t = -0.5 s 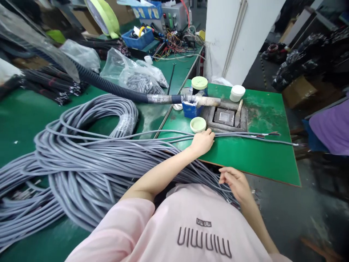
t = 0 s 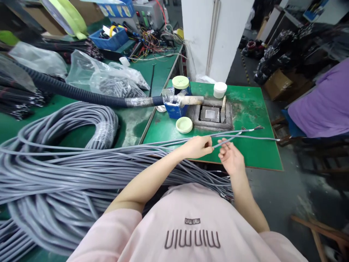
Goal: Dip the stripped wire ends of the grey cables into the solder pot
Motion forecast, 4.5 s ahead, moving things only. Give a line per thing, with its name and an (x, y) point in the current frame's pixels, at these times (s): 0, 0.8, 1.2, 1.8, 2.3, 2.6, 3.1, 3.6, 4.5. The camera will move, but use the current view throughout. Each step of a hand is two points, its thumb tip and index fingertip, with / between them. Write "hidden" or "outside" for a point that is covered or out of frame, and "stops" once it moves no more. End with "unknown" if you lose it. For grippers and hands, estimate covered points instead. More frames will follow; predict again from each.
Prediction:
grey cable with stripped ends: (219, 144) (213, 185) (217, 183) (216, 185) (216, 181) stops
left hand: (212, 148)/(210, 149) (207, 156)/(206, 160) (197, 145)/(198, 146) (195, 143)/(198, 148) (190, 139)/(191, 139) (195, 140)/(197, 142) (196, 143)/(197, 144) (196, 144)/(196, 143) (197, 142)/(199, 142)
right hand: (230, 143)/(226, 140) (207, 165)/(204, 170) (205, 160)/(201, 165) (205, 160)/(200, 165) (205, 158)/(200, 163) (203, 158)/(199, 163) stops

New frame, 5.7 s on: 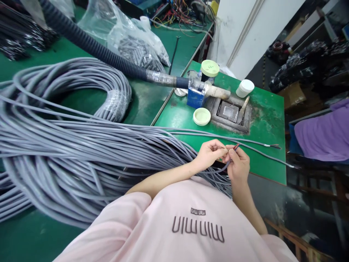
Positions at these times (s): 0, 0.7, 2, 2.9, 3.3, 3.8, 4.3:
grey cable with stripped ends: (221, 170) (219, 154) (229, 143) (228, 143) (231, 155) (217, 169) (214, 168)
left hand: (230, 150)/(224, 151) (204, 139)/(203, 140) (205, 140)/(205, 141) (205, 140)/(204, 141) (205, 139)/(205, 139) (218, 140)/(217, 138) (220, 142)/(219, 141)
right hand: (230, 149)/(227, 147) (211, 113)/(214, 119) (236, 110)/(238, 113) (234, 111)/(236, 114) (236, 115)/(237, 121) (219, 137)/(218, 142) (225, 145)/(223, 136)

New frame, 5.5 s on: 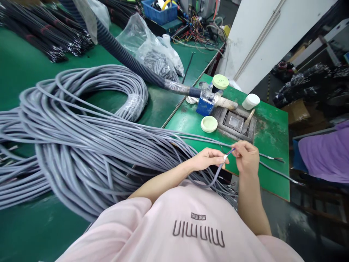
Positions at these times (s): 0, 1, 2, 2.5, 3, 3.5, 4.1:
grey cable with stripped ends: (214, 180) (214, 174) (225, 148) (225, 145) (232, 134) (235, 135) (235, 168)
left hand: (224, 161)/(227, 163) (214, 144)/(218, 145) (204, 146)/(205, 138) (202, 143)/(204, 137) (207, 146)/(209, 145) (209, 143)/(210, 141) (217, 144)/(222, 143)
right hand: (237, 143)/(237, 147) (223, 157)/(218, 149) (220, 112)/(217, 112) (218, 111)/(216, 112) unknown

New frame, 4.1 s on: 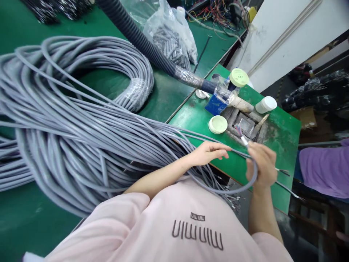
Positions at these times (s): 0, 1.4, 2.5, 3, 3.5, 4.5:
grey cable with stripped ends: (246, 187) (233, 211) (241, 210) hidden hidden hidden
grey cable with stripped ends: (241, 154) (241, 154) (241, 154) (250, 155) (245, 166) (229, 200)
left hand: (228, 154)/(232, 152) (237, 175)/(230, 178) (241, 167)/(238, 165) (240, 154)/(238, 150) (242, 182)/(243, 171) (242, 162)/(233, 157)
right hand: (247, 158)/(248, 149) (228, 193)/(230, 188) (249, 210)/(248, 200) (229, 183)/(225, 172) unknown

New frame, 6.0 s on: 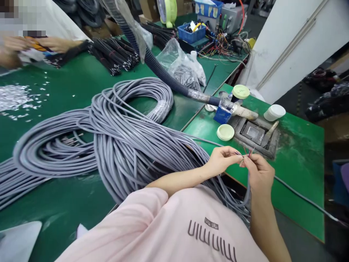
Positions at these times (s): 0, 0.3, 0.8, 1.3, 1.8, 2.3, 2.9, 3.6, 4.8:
grey cable with stripped ends: (246, 200) (245, 199) (245, 201) (243, 197) (245, 184) (247, 178) (255, 178) (257, 173) (257, 185)
left hand: (244, 159)/(240, 157) (242, 157)/(239, 156) (243, 157)/(240, 155) (236, 151)/(234, 151) (227, 148)/(224, 148) (228, 157)/(226, 157) stops
right hand: (244, 157)/(243, 159) (242, 159)/(243, 158) (242, 157)/(243, 157) (237, 149)/(239, 148) (230, 132)/(232, 135) (227, 131)/(229, 133) (256, 131)/(260, 136) (258, 135)/(262, 138) (260, 138)/(263, 141)

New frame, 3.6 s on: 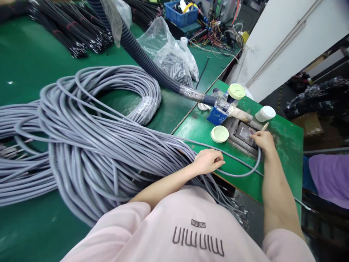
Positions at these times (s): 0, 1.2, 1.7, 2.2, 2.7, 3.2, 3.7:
grey cable with stripped ends: (248, 173) (251, 190) (253, 197) (257, 201) (259, 207) (252, 212) (250, 211)
right hand: (251, 136)/(253, 139) (257, 143)/(259, 146) (261, 147)/(264, 154) (262, 151)/(263, 156) (256, 157)/(256, 160) (250, 157)/(249, 155) (257, 172)/(255, 158)

